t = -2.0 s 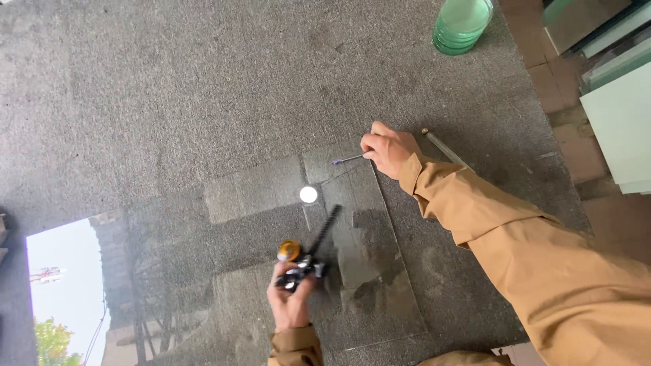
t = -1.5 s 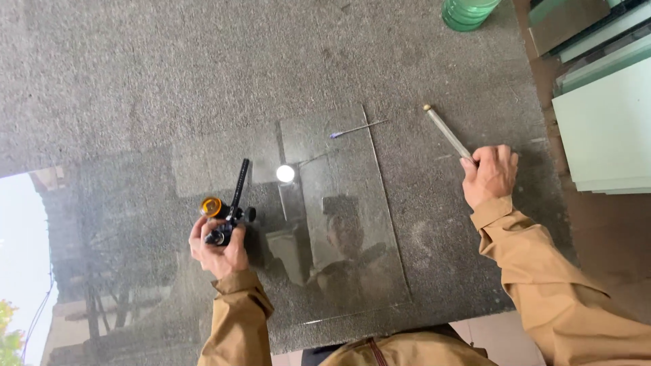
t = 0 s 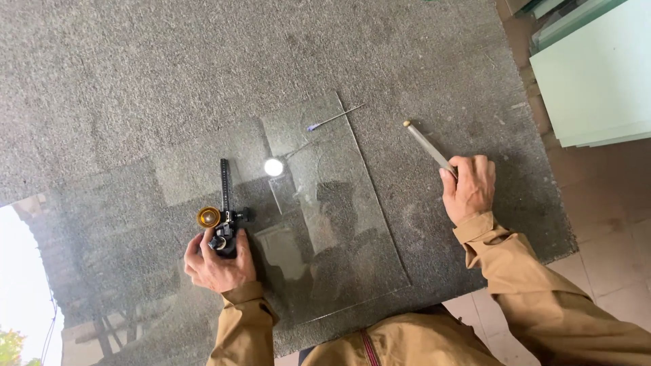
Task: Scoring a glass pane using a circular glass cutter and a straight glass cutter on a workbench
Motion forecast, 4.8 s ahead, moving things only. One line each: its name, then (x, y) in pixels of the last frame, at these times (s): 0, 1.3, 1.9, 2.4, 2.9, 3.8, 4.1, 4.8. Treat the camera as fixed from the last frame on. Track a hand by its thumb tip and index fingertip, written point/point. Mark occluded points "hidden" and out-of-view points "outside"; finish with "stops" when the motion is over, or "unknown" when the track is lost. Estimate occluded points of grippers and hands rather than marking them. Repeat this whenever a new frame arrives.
black circular glass cutter with orange knob: (226, 222) (378, 213) (383, 220) (368, 253) (375, 248) (359, 196) (362, 195) (386, 218)
left hand: (240, 232)/(212, 227) (362, 232)/(343, 203) (360, 223)/(345, 200) (337, 228)/(344, 218) (341, 231)/(324, 234) (349, 218)/(342, 201) (352, 219)/(341, 200) (362, 225)/(347, 201)
right hand: (443, 170)/(452, 166) (411, 192)/(406, 197) (427, 205)/(428, 200) (430, 257)/(426, 242) (429, 235)/(432, 219) (353, 151)/(344, 132) (363, 149)/(357, 131) (430, 203)/(436, 198)

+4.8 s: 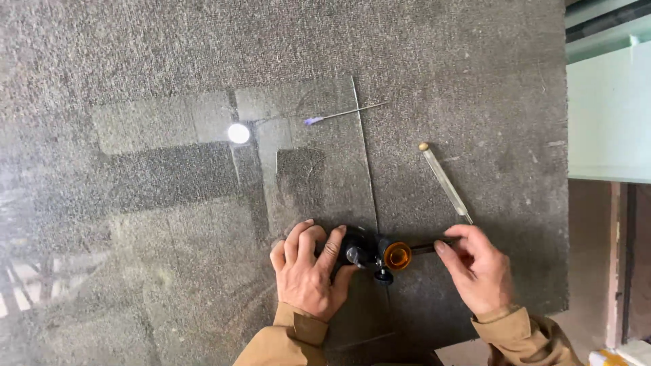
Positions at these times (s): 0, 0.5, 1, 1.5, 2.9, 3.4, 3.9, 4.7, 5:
black circular glass cutter with orange knob: (387, 254) (362, 253) (355, 247) (368, 245) (378, 249) stops
thin swab with purple tip: (345, 113) (345, 113) (345, 113) (345, 113) (583, 281) hidden hidden (494, 234) (409, 222)
left hand: (358, 263)/(342, 227) (352, 268)/(343, 226) (355, 266)/(343, 226) (353, 271)/(321, 229) (275, 319)/(214, 314) unknown
right hand: (443, 244)/(449, 237) (354, 273)/(365, 257) (355, 238)/(371, 249) (343, 218)/(366, 216) (582, 305)/(578, 298) (517, 260)/(511, 254) (453, 235)/(448, 235) (530, 253)/(519, 249) (431, 221)/(424, 216)

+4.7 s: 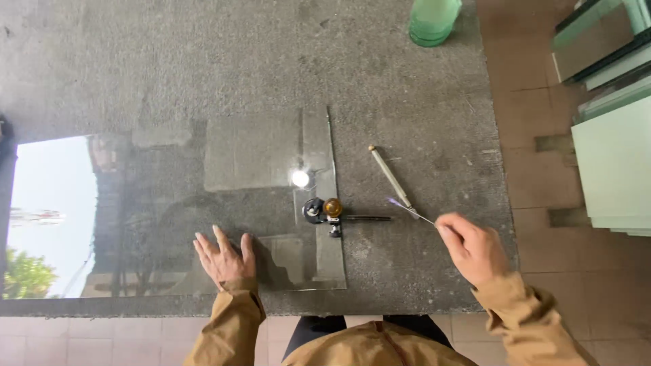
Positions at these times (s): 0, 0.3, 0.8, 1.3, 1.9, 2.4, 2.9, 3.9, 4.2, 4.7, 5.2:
black circular glass cutter with orange knob: (332, 212) (332, 212) (332, 212) (332, 212) (332, 212) (332, 212) (332, 212) (337, 224) (323, 243) (283, 230) (287, 250)
thin swab with purple tip: (415, 212) (357, 206) (326, 195) (295, 214) (349, 245) (358, 236) (324, 153) stops
left hand: (247, 236)/(215, 228) (222, 216)/(195, 208) (218, 214)/(189, 205) (219, 214)/(189, 205) (217, 213)/(187, 205) (218, 213)/(188, 205) (223, 211)/(188, 204) (226, 209)/(193, 202) (223, 209)/(190, 203) (225, 211)/(186, 204) (227, 211)/(185, 204)
right hand: (443, 229)/(439, 228) (376, 206)/(373, 203) (349, 187)/(347, 189) (322, 228)/(323, 231) (361, 261)/(360, 261) (373, 269)/(369, 267) (349, 158)/(347, 156) (352, 227)/(370, 234) (316, 260)/(329, 273) (283, 231)/(283, 214) (291, 244)/(283, 221)

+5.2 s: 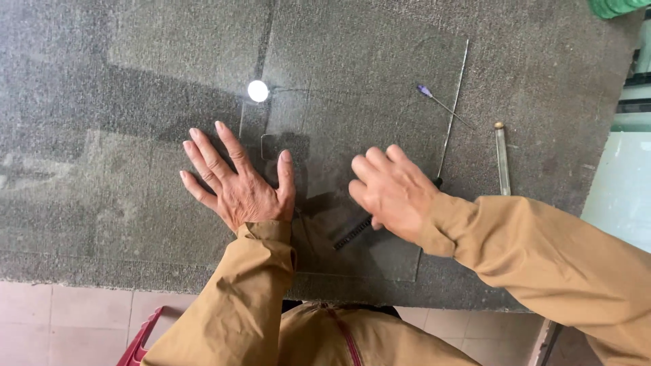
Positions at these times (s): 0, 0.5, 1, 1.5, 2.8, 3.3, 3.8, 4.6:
black circular glass cutter with orange knob: (364, 226) (431, 166) (438, 190) (435, 200) (399, 208) (394, 192) stops
left hand: (287, 152)/(219, 123) (287, 151)/(217, 125) (288, 150)/(218, 125) (291, 152)/(222, 123) (294, 151)/(225, 123) (294, 150)/(227, 120) (296, 156)/(233, 124) (360, 201)/(343, 205)
right hand: (368, 217)/(369, 188) (433, 150)/(482, 112) (449, 195)/(493, 185) (446, 206)/(482, 210) (383, 234)/(380, 262) (364, 201)/(343, 241) (447, 206)/(449, 193) (450, 191)/(462, 184)

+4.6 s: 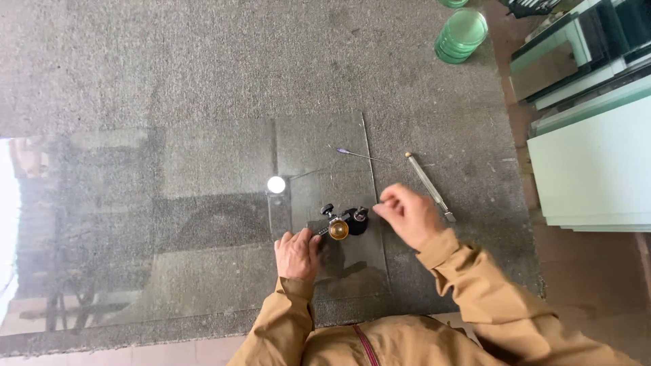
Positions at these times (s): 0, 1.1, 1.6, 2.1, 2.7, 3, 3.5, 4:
black circular glass cutter with orange knob: (339, 223) (250, 228) (251, 227) (360, 286) (389, 287) (387, 279) (380, 270) (382, 268)
straight glass cutter with brass ball end: (429, 186) (393, 229) (437, 209) (434, 216) stops
left hand: (318, 236)/(311, 244) (240, 251)/(241, 258) (240, 252)/(243, 259) (331, 280)/(323, 276) (335, 274)/(338, 239) (358, 302)/(367, 252) (359, 284)/(355, 250) (365, 279)/(359, 243)
right hand: (378, 210)/(384, 203) (408, 244)/(407, 235) (446, 222)/(452, 217) (352, 273)/(354, 256) (395, 267)/(391, 275) (400, 263)/(390, 268) (399, 261)/(397, 265) (426, 264)/(423, 264)

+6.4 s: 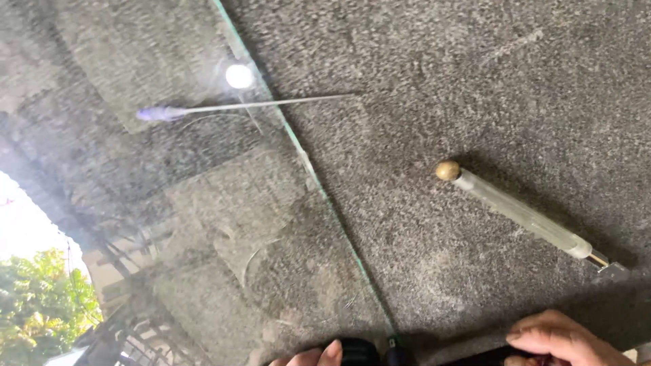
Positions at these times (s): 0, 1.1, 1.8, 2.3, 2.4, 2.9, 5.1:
black circular glass cutter with orange knob: (392, 354) (410, 355) (392, 360) outside outside (363, 352) (400, 308)
thin swab with purple tip: (249, 105) (249, 105) (249, 105) (249, 105) (249, 105) (249, 105) outside
left hand: (320, 344)/(325, 332) outside (322, 347)/(328, 343) outside outside outside unknown
right hand: (539, 362)/(516, 338) (463, 268)/(461, 254) (507, 357)/(505, 346) outside outside outside outside

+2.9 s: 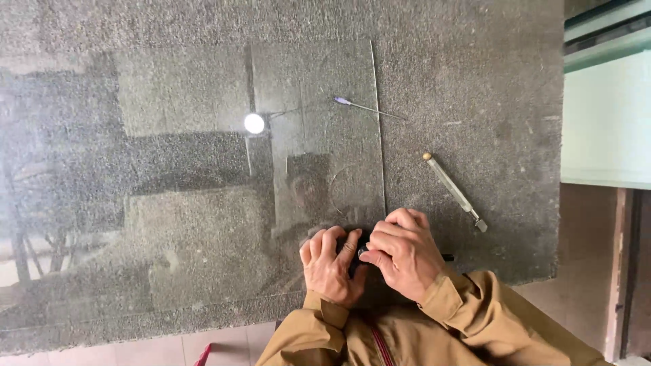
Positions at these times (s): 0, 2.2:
black circular glass cutter with orange knob: (363, 250) (378, 252)
thin swab with purple tip: (370, 109) (517, 240)
right hand: (357, 253)/(380, 256) (527, 257)/(524, 250)

